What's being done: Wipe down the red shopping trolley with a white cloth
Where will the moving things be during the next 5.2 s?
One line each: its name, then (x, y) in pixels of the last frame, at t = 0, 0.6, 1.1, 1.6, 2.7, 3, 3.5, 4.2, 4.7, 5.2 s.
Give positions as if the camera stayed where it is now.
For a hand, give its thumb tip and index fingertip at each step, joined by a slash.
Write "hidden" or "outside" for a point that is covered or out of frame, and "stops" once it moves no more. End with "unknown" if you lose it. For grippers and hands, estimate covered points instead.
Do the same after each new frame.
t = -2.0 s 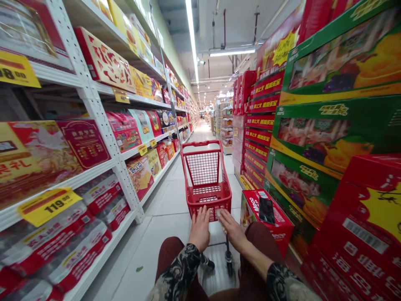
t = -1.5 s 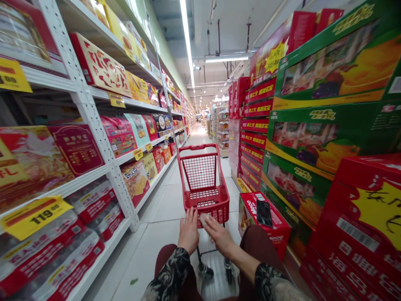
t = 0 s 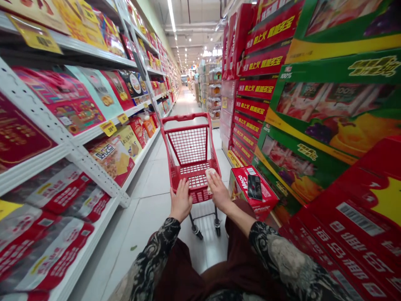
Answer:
red shopping trolley: (192, 163) (194, 162) (193, 158) (189, 155) (183, 151) (183, 151) (181, 153) (181, 156) (184, 156) (183, 158)
white cloth: (210, 174) (215, 180) (193, 186) (194, 182) (202, 177) (203, 174) (196, 166) (195, 165) (184, 163) (155, 154)
left hand: (189, 195)/(190, 181) (215, 191)/(216, 181) (192, 191)/(195, 184) (191, 188)/(195, 181) (199, 181)/(203, 174) (198, 179)/(204, 173) (194, 173)/(200, 166) (191, 171)/(197, 164) (180, 169)/(186, 162) (156, 161)/(159, 153)
right hand: (213, 187)/(206, 176) (220, 182)/(215, 173) (213, 176)/(208, 169) (214, 170)/(208, 165) (209, 168)/(205, 168) (212, 168)/(208, 169) (211, 171)/(208, 170) (209, 176)/(206, 169) (205, 175)/(203, 168) (207, 173)/(203, 167)

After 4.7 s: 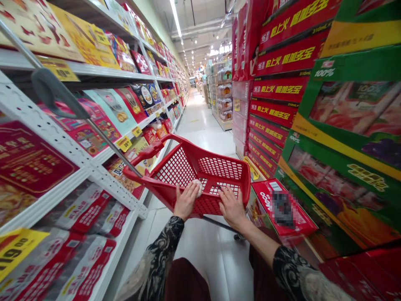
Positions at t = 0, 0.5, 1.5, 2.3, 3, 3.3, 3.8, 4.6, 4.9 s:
white cloth: (197, 187) (167, 178) (189, 183) (197, 185) (225, 188) (250, 186) (228, 190) (232, 183) (226, 182)
left hand: (193, 195)/(199, 186) (167, 186)/(170, 176) (188, 190)/(190, 181) (199, 190)/(199, 182) (221, 196)/(222, 182) (203, 198)/(205, 185) (201, 197)/(200, 184) (203, 194)/(200, 179) (201, 196)/(199, 180)
right hand: (222, 202)/(219, 192) (224, 199)/(219, 191) (234, 202)/(231, 188) (237, 202)/(233, 188) (221, 191)/(224, 176) (247, 197)/(244, 183) (233, 202)/(224, 196) (236, 189)/(228, 181) (230, 190)/(222, 183)

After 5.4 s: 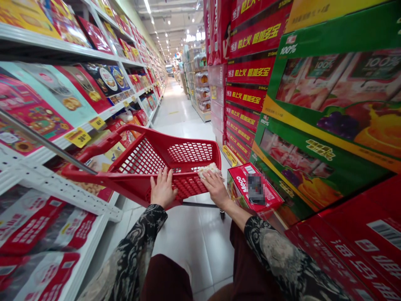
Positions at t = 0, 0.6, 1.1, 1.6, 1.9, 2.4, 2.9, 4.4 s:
white cloth: (209, 171) (204, 189) (197, 209) (209, 180) (206, 189) (197, 188) (185, 182) (165, 192)
left hand: (176, 186)/(171, 170) (196, 196)/(196, 191) (199, 200)/(197, 201) (196, 201)/(199, 198) (190, 214)/(188, 209) (183, 216)/(181, 207) (176, 215)/(173, 202) (151, 213)/(147, 197)
right hand: (208, 184)/(199, 180) (208, 199)/(205, 186) (201, 219)/(198, 200) (210, 195)/(202, 188) (209, 203)/(202, 202) (201, 200)/(196, 201) (189, 196)/(184, 197) (167, 203)/(161, 201)

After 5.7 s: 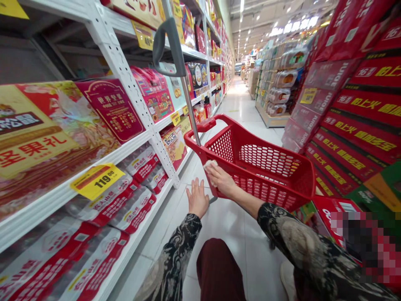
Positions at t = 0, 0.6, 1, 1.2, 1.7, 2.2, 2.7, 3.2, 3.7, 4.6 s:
red shopping trolley: (247, 166) (250, 168) (247, 167) (249, 167) (248, 167) (248, 166) (249, 162) (252, 165) (256, 170) (258, 173)
white cloth: (209, 166) (240, 172) (252, 185) (263, 185) (278, 196) (288, 203) (299, 187) (305, 192) (300, 189) (308, 199)
left hand: (205, 196)/(203, 181) (228, 196)/(226, 179) (248, 201)/(248, 183) (250, 200)/(249, 182) (267, 208)/(268, 190) (277, 212)/(279, 193) (253, 185)/(256, 172) (259, 190)/(263, 177) (264, 195)/(267, 181) (314, 202)/(310, 188)
right hand: (213, 178)/(208, 175) (243, 188)/(236, 181) (255, 199)/(246, 191) (268, 202)/(258, 191) (284, 211)/(274, 199) (297, 222)/(284, 209) (293, 205)/(286, 189) (306, 199)/(300, 188) (302, 199)/(294, 187) (311, 213)/(317, 193)

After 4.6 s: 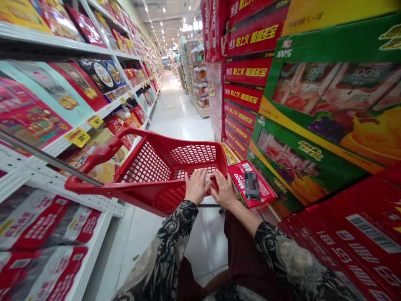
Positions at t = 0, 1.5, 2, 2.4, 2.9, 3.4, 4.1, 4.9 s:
white cloth: (207, 179) (129, 179) (142, 178) (182, 176) (191, 174) (195, 178) (217, 174) (216, 169)
left hand: (210, 179)/(208, 169) (129, 187)/(133, 176) (145, 185)/(147, 175) (182, 184)/(186, 175) (188, 186)/(187, 171) (186, 193)/(186, 177) (184, 195)/(187, 182) (184, 195)/(188, 180)
right hand: (212, 188)/(211, 171) (201, 186)/(195, 178) (211, 184)/(208, 172) (205, 187)/(201, 175) (192, 189)/(187, 176) (199, 183)/(193, 178) (225, 178)/(218, 175) (225, 178)/(214, 170)

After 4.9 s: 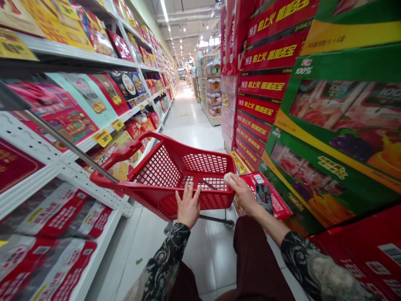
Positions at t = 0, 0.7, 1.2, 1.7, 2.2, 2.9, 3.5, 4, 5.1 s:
red shopping trolley: (177, 177) (180, 177) (177, 174) (178, 178) (183, 175) (181, 176) (179, 178) (177, 181) (171, 187)
white cloth: (229, 178) (226, 179) (227, 170) (223, 168) (208, 166) (205, 168) (191, 171) (188, 171) (95, 192)
left hand: (197, 201)/(200, 186) (199, 198)/(201, 182) (193, 189)/(190, 176) (190, 192)/(187, 177) (189, 192)/(189, 176) (181, 195)/(178, 179) (180, 194)/(179, 178) (127, 206)/(109, 191) (121, 217)/(104, 197)
right hand: (238, 188)/(228, 178) (231, 193)/(222, 181) (228, 181)/(221, 169) (227, 180)/(220, 167) (215, 178)/(205, 166) (212, 176)/(204, 167) (199, 182)/(189, 171) (196, 181)/(186, 170) (119, 198)/(98, 199)

